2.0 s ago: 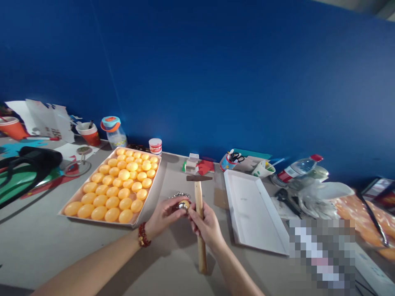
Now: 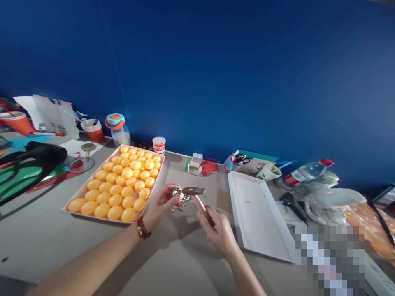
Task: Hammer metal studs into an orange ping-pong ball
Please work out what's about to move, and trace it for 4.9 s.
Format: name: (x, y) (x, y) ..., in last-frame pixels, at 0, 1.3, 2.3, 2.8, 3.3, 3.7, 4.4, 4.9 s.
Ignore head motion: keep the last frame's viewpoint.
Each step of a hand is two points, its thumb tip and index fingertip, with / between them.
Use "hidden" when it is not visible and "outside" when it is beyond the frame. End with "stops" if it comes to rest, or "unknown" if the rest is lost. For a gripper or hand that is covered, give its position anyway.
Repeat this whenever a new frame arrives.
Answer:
orange ping-pong ball with metal studs: (178, 194) (179, 195) (176, 197) (178, 198) (186, 209) stops
left hand: (178, 197)/(178, 188) (178, 198)/(180, 187) (180, 201)/(180, 188) (181, 203)/(183, 191) (188, 215)/(192, 200) stops
right hand: (199, 214)/(204, 224) (203, 210)/(209, 220) (200, 215)/(204, 223) (200, 214)/(204, 222) (201, 215)/(200, 214) (199, 216)/(197, 213) stops

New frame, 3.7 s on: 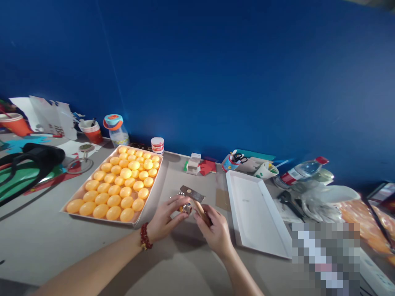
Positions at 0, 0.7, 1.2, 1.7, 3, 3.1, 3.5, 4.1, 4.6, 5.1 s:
wooden-handled hammer: (201, 210) (202, 209) (203, 210) (204, 208) (192, 192) (192, 192) (192, 194) (200, 206) (196, 207) (196, 209)
orange ping-pong ball with metal studs: (186, 208) (185, 209) (184, 208) (184, 202) (177, 200) stops
left hand: (184, 214)/(189, 200) (184, 213)/(191, 201) (186, 215)/(189, 201) (183, 204)/(189, 196) (181, 207)/(181, 195) (181, 207)/(182, 194) (181, 207)/(184, 194) stops
right hand: (197, 214)/(196, 212) (198, 215)/(195, 212) (197, 214)/(195, 211) (199, 214)/(197, 211) (194, 197)/(192, 195) (193, 198)/(192, 196) (193, 201)/(194, 203) (192, 204)/(194, 206) (186, 207)/(188, 208) (185, 207)/(188, 209)

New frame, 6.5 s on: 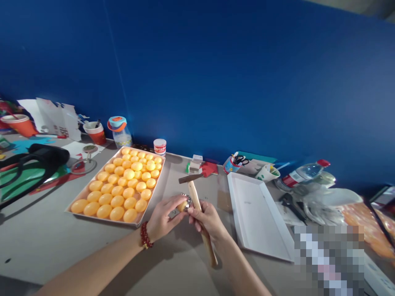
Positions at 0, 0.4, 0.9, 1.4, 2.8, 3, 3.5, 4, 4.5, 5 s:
orange ping-pong ball with metal studs: (183, 206) (183, 206) (182, 207) (182, 210) (175, 201) (175, 198) (174, 198) (175, 199) (172, 200) (176, 201)
right hand: (188, 208)/(190, 210) (188, 208)/(190, 209) (188, 207)/(191, 210) (187, 209)/(189, 212) (203, 212)/(204, 222) (200, 213)/(203, 224) (198, 215)/(203, 226) (201, 214)/(205, 225) (201, 213)/(205, 223) (201, 210)/(205, 222)

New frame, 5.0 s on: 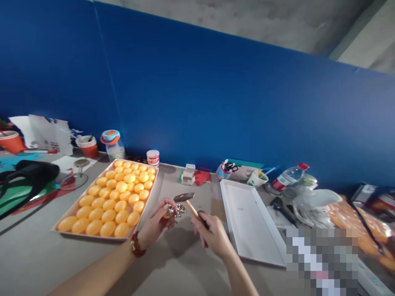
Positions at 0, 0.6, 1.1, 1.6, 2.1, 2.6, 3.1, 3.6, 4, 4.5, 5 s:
wooden-handled hammer: (196, 215) (194, 218) (196, 215) (199, 214) (198, 218) (197, 217) (196, 218) (194, 207) (185, 208) (183, 208) (194, 214)
orange ping-pong ball with metal studs: (168, 211) (168, 209) (170, 207) (170, 208) (176, 214) (179, 214) (177, 213) (170, 207) (174, 212) (173, 213) (175, 210)
left hand: (169, 205)/(174, 208) (167, 204)/(172, 202) (166, 200)/(174, 198) (171, 208)/(177, 201) (175, 216)/(182, 208) (179, 222)/(183, 206) (178, 220)/(182, 206) (171, 208)/(174, 200) (176, 216)/(174, 208) (174, 215)/(172, 208) (176, 215)/(177, 205)
right hand: (193, 218)/(198, 230) (192, 221)/(196, 232) (193, 218)/(196, 229) (193, 216)/(195, 224) (190, 219)/(190, 219) (189, 219)/(190, 218) (189, 219)/(189, 219) (195, 216)/(194, 212) (187, 215)/(186, 212) (187, 215)/(185, 215) (187, 210)/(187, 214)

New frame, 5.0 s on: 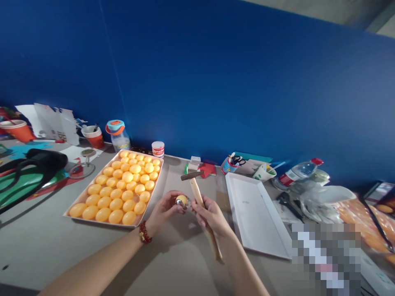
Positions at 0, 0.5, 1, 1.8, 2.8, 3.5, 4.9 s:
orange ping-pong ball with metal studs: (181, 201) (183, 203) (183, 203) (182, 204) (179, 198) (175, 197) (189, 212)
left hand: (183, 207)/(183, 196) (184, 209)/(187, 196) (184, 208)/(186, 196) (183, 210)/(185, 197) (177, 199)/(180, 190) (176, 196)/(178, 190) (186, 217)/(192, 206)
right hand: (193, 202)/(193, 206) (190, 204)/(191, 207) (190, 205)/(191, 207) (188, 205)/(190, 209) (197, 205)/(196, 209) (198, 215)/(196, 217) (191, 219)/(191, 206)

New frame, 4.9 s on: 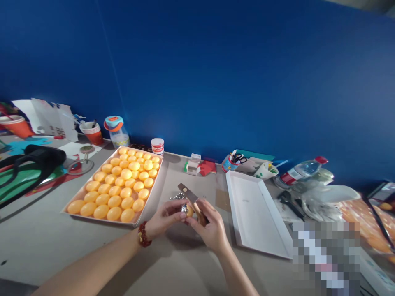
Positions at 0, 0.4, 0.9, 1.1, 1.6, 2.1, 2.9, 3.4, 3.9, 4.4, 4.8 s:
wooden-handled hammer: (198, 210) (196, 211) (196, 210) (196, 210) (201, 211) (200, 212) (198, 211) (199, 213) (204, 212) (194, 190) (188, 190)
orange ping-pong ball with metal studs: (188, 210) (187, 210) (187, 210) (187, 210) (186, 209) (184, 208) (185, 209) (186, 211) (180, 205) (175, 198) (175, 200)
left hand: (185, 216)/(190, 204) (186, 214)/(192, 206) (186, 214)/(192, 207) (186, 213)/(193, 205) (186, 218)/(191, 202) (185, 214)/(191, 200) (182, 211)/(189, 200) (184, 213)/(191, 199) (180, 205)/(186, 196) (174, 198)/(179, 191) (174, 201)/(179, 192)
right hand: (189, 217)/(190, 205) (191, 217)/(189, 209) (192, 216)/(190, 207) (192, 215)/(190, 207) (190, 209)/(190, 203) (190, 208)/(189, 201) (186, 211)/(187, 201) (191, 206)/(189, 202) (197, 202)/(193, 198) (196, 200)/(192, 198) (191, 199)/(189, 196)

